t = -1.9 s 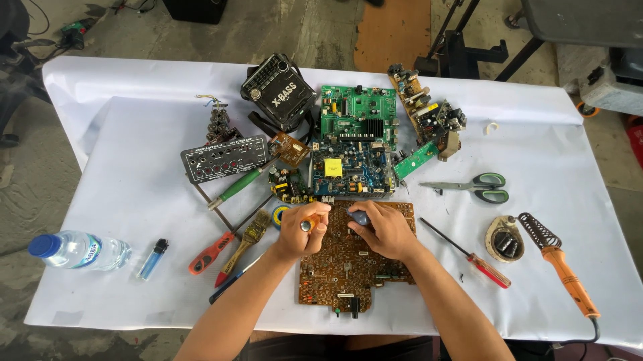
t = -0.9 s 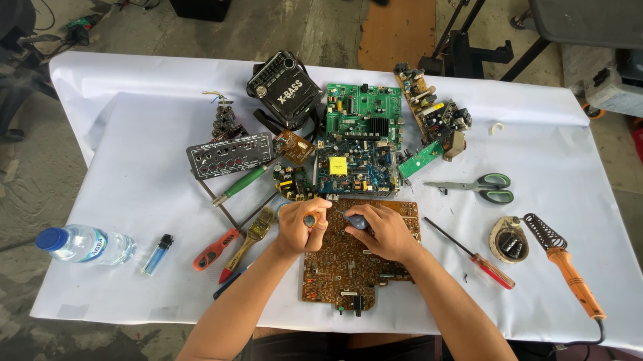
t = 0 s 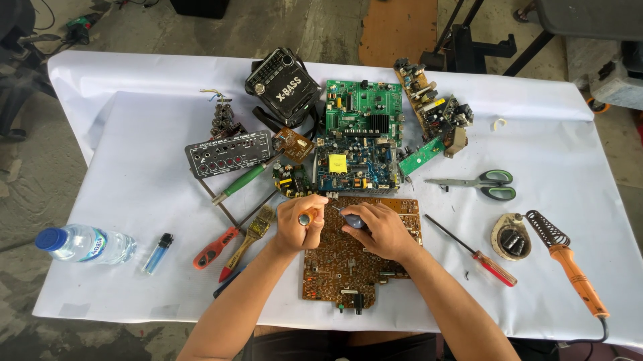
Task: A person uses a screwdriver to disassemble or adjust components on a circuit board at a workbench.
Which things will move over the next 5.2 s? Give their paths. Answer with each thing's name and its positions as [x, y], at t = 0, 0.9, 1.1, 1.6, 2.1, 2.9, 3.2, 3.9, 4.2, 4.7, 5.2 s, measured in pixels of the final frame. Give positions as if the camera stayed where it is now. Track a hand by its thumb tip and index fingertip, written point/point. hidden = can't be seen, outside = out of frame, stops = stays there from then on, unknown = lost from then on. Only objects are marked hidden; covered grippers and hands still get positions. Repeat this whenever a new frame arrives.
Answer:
blue-handled screwdriver: [353, 220] [353, 219] [356, 218] [358, 221] [356, 227] [374, 208] [365, 215] stops
left hand: [319, 216]/[329, 199] [321, 219]/[331, 203] [321, 222]/[332, 205] [320, 226]/[332, 209] [321, 231]/[333, 214] [324, 228]/[335, 210] [327, 227]/[337, 211] [329, 223]/[338, 204] stops
right hand: [345, 225]/[341, 210] [343, 227]/[342, 212] [347, 226]/[345, 211] [348, 228]/[347, 215] [349, 235]/[346, 224] [366, 213]/[365, 203] [356, 221]/[356, 209] [359, 221]/[356, 209] stops

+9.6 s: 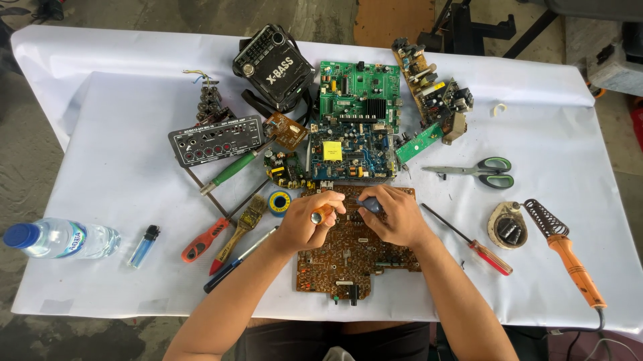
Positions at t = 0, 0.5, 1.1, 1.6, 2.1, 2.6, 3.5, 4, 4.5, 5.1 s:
orange-handled screwdriver: [323, 214] [323, 216] [324, 215] [326, 216] [327, 218] [330, 221] stops
blue-handled screwdriver: [369, 205] [370, 205] [378, 203] [377, 202] [379, 202] [389, 198] [393, 197] stops
left hand: [332, 216]/[341, 196] [331, 221]/[343, 199] [333, 221]/[343, 200] [334, 223]/[345, 201] [335, 225]/[347, 203] [341, 229]/[352, 206] [344, 225]/[354, 202] stops
right hand: [363, 209]/[360, 200] [365, 209]/[363, 200] [370, 208]/[368, 198] [370, 206]/[369, 197] [372, 207]/[370, 197] [379, 202]/[379, 195] [383, 200]/[381, 193] stops

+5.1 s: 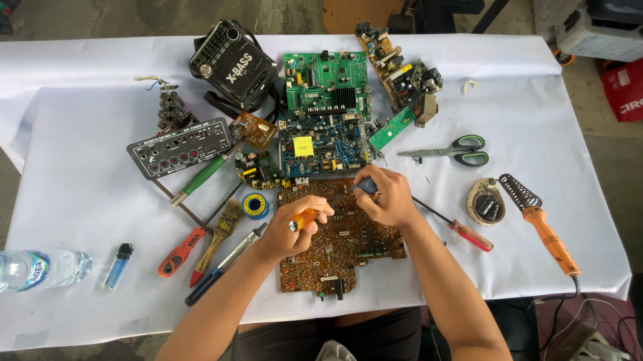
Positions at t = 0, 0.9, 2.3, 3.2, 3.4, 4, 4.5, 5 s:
left hand: [317, 222]/[325, 197] [316, 224]/[324, 197] [321, 217]/[329, 197] [313, 230]/[321, 199] [317, 231]/[326, 200] [318, 231]/[328, 199] [319, 232]/[331, 203] [321, 236]/[332, 205]
right hand: [356, 190]/[355, 181] [354, 192]/[352, 183] [359, 188]/[359, 180] [360, 192]/[360, 187] [358, 195]/[358, 189] [357, 196]/[356, 189] [359, 196]/[360, 190] [361, 199]/[362, 194]

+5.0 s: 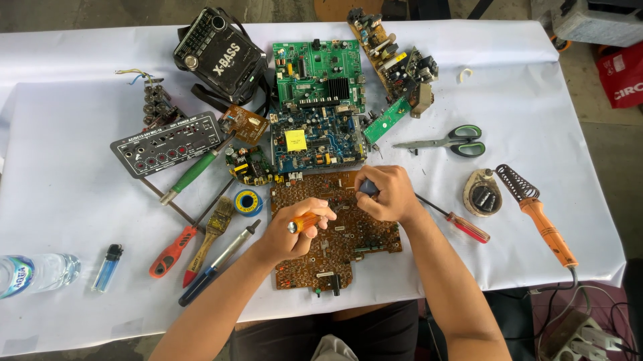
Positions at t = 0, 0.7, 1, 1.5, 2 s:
orange-handled screwdriver: [305, 221] [310, 225] [307, 224] [291, 219] [282, 212]
left hand: [316, 234]/[327, 202] [318, 238]/[331, 206] [315, 238]/[327, 206] [302, 231]/[311, 202] [286, 222]/[300, 197]

